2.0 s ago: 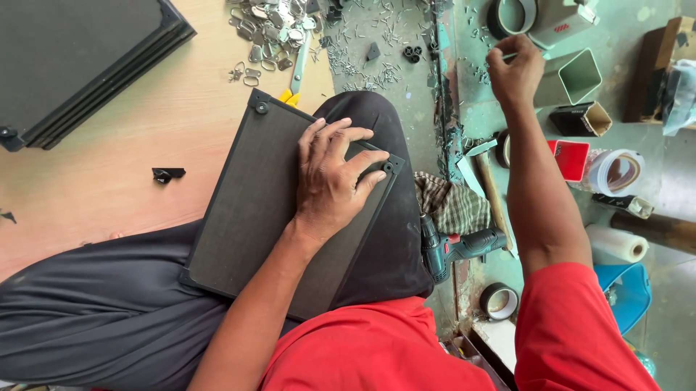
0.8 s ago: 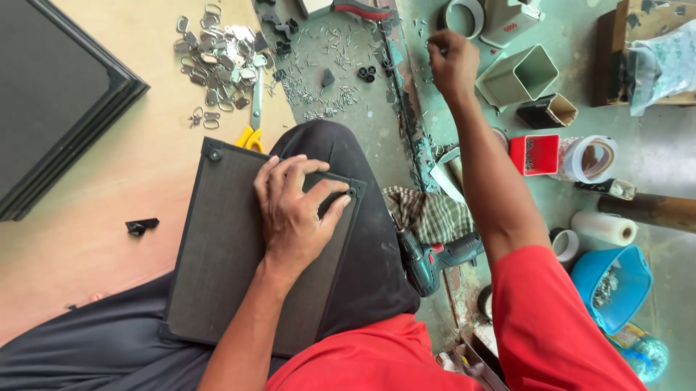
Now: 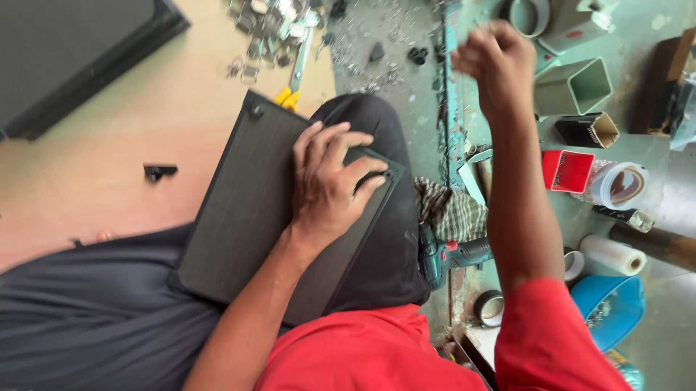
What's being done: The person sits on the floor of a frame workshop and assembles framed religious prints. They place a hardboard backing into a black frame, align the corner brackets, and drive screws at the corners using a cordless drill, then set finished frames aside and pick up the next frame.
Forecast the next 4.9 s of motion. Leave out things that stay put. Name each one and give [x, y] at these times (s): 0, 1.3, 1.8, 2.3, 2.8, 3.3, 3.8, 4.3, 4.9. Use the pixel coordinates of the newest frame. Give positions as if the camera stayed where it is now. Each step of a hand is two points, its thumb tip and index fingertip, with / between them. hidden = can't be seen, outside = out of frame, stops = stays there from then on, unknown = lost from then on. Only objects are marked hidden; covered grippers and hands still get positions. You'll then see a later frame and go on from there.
black-framed green deity print: [281, 209] [289, 206] [290, 202] [293, 204] [292, 203] [294, 202] [298, 203] [297, 200] [290, 205]
cordless drill: [444, 254] [444, 254] [446, 256] [465, 247] [512, 233] [504, 210] [488, 215] [481, 209] [477, 209]
left hand: [380, 179]/[380, 169] [386, 180]/[383, 172] [387, 182]/[391, 172] [391, 183]/[393, 172] [390, 180]/[399, 171] [389, 177]/[397, 173] [388, 175]/[391, 171] [389, 167]/[388, 170] [383, 171]/[388, 169]
right hand: [477, 35]/[474, 39] [455, 212]/[458, 203] [461, 275]/[446, 229] [468, 281]/[470, 227] [513, 262]/[511, 236] [508, 241]/[502, 219] [510, 250]/[500, 203] [503, 243]/[501, 204] [496, 238]/[501, 206]

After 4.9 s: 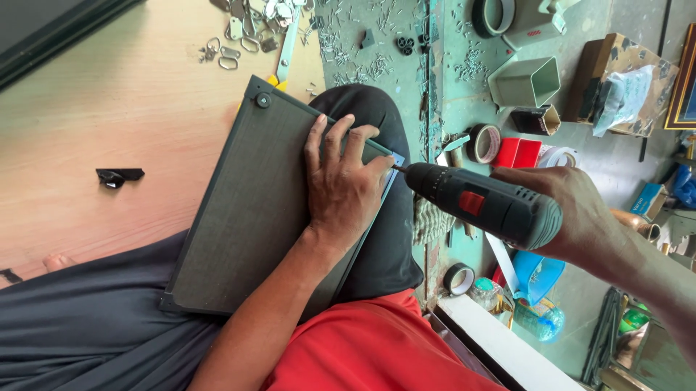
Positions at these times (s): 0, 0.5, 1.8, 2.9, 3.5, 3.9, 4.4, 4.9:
black-framed green deity print: [277, 201] [278, 201] outside outside stops
black-backed blue Hanuman picture frame: hidden hidden outside outside [363, 239] [364, 232] [344, 244] [354, 243]
cordless drill: [481, 203] [495, 189] [466, 265] stops
left hand: [385, 167]/[389, 164] [369, 160]/[370, 134] [5, 17]/outside outside [309, 157]/[292, 97] [359, 162]/[329, 115] [344, 175]/[329, 137] [349, 174]/[349, 131]
right hand: [494, 229]/[497, 199] [484, 211]/[477, 184] [393, 201]/[392, 179] outside [395, 263]/[383, 253] [425, 205]/[439, 175] [394, 72]/[406, 68] [391, 161]/[392, 148]

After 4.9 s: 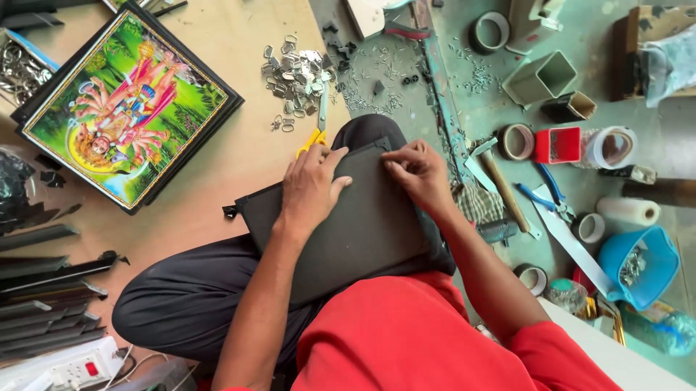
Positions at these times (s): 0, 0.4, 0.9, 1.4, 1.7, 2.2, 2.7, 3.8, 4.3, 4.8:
black-backed blue Hanuman picture frame: [337, 223] [331, 230] [331, 219] [315, 225] [307, 234] [303, 240] [302, 242] [295, 242] stops
cordless drill: [492, 231] [492, 231] [492, 231] [492, 231] [492, 231] [492, 231] [492, 231] [471, 194] [408, 169] [395, 158]
small round black rubber foot: [385, 156] [387, 154] [390, 151] [371, 158] [360, 165] [347, 175] [350, 178] [335, 186] [324, 185] [322, 180]
left hand: [352, 181]/[344, 149] [373, 166]/[368, 145] [372, 168]/[369, 148] [371, 169]/[369, 149] [374, 172]/[369, 151] [371, 172]/[367, 152] [373, 173]/[368, 154] [375, 170]/[373, 163] stops
right hand: [389, 165]/[387, 155] [401, 145]/[400, 139] [465, 96]/[471, 88] [462, 107]/[468, 110] [412, 153]/[410, 150] [376, 161]/[376, 163] [383, 166]/[388, 165] [477, 214]/[471, 189] [458, 184]/[444, 167] [454, 174]/[439, 156]

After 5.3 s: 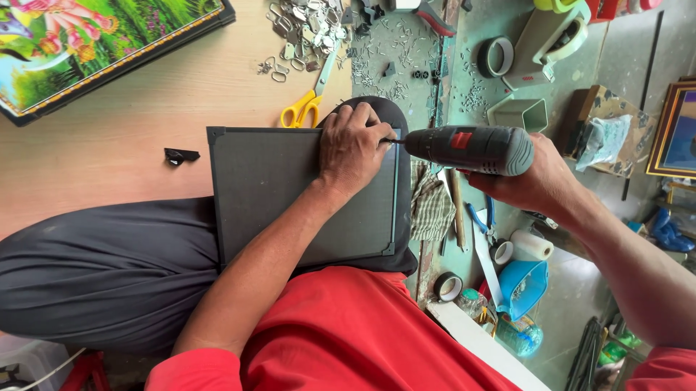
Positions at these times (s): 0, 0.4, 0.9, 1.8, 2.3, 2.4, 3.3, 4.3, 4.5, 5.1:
black-backed blue Hanuman picture frame: [304, 198] [304, 196] [303, 197] [336, 173] [354, 194] [352, 190] [376, 192] [391, 191] [397, 174] [378, 176]
cordless drill: [468, 148] [457, 155] [458, 153] [418, 263] [419, 251] stops
small round black rubber foot: hidden hidden hidden hidden hidden hidden [437, 115] [428, 115] [431, 110] [427, 103]
left hand: [389, 147]/[393, 138] [386, 144]/[392, 136] [386, 144]/[391, 137] [312, 65]/[286, 78] [310, 113]/[286, 92] [310, 112]/[284, 87] [428, 144]/[442, 102] [423, 125]/[420, 104] [424, 119]/[419, 96] [418, 115]/[416, 92]
right hand: [471, 178]/[468, 155] [471, 182]/[473, 161] [469, 182]/[478, 168] [429, 272]/[437, 249] [488, 64]/[486, 59] [473, 58]/[474, 55] [441, 117]/[451, 109] outside outside [499, 35]/[496, 34]

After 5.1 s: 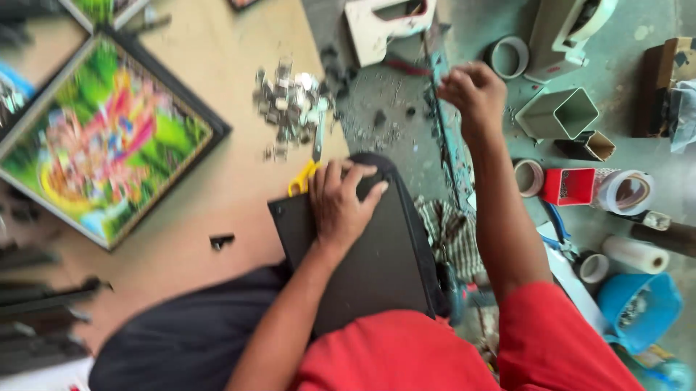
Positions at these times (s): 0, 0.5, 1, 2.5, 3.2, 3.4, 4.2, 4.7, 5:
black-backed blue Hanuman picture frame: [353, 258] [343, 272] [347, 270] [347, 271] [344, 272] [343, 267] [343, 259] stops
cordless drill: [457, 291] [457, 291] [457, 291] [457, 291] [518, 239] [494, 227] [444, 192] [442, 180] [439, 177]
small round black rubber foot: [385, 176] [378, 184] [378, 185] [380, 187] [376, 189] [378, 189] [372, 186] stops
left hand: [380, 188]/[369, 171] [376, 190]/[359, 178] [377, 191]/[362, 179] [381, 193]/[377, 182] [378, 195]/[379, 185] [379, 195]/[378, 185] [376, 188]/[378, 182] [374, 186]/[371, 178] [373, 185]/[371, 176]
right hand: [455, 75]/[453, 72] [391, 181]/[389, 181] [383, 184]/[386, 183] [474, 305]/[459, 281] [498, 264]/[498, 246] [495, 252]/[494, 229] [456, 222]/[445, 198] [461, 210]/[458, 187] [457, 207]/[455, 184]

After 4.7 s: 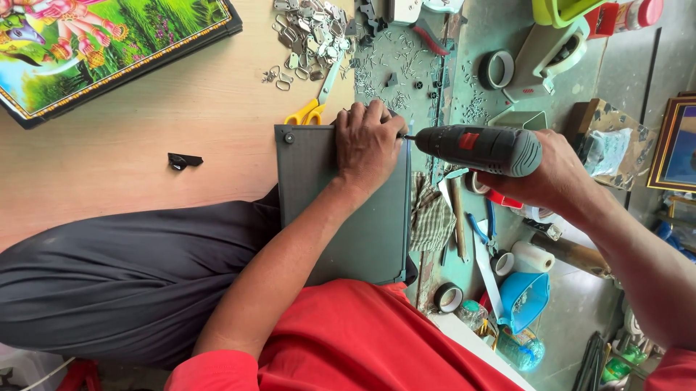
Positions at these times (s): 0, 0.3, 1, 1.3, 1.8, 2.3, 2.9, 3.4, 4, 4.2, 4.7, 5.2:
black-backed blue Hanuman picture frame: [344, 206] [342, 205] [347, 211] [338, 213] [330, 196] outside outside outside outside stops
cordless drill: [478, 148] [475, 144] [473, 148] [466, 172] [427, 252] hidden hidden hidden hidden hidden hidden hidden
left hand: [399, 142]/[401, 132] [397, 140]/[400, 130] [394, 139]/[398, 132] [372, 135]/[365, 111] [283, 114]/[256, 112] outside outside outside [100, 30]/outside [104, 22]/outside [106, 19]/outside [97, 25]/outside
right hand: [483, 181]/[484, 160] [480, 178]/[482, 157] [476, 178]/[480, 161] [454, 185]/[462, 163] [433, 225]/[436, 224] outside outside outside outside outside outside outside

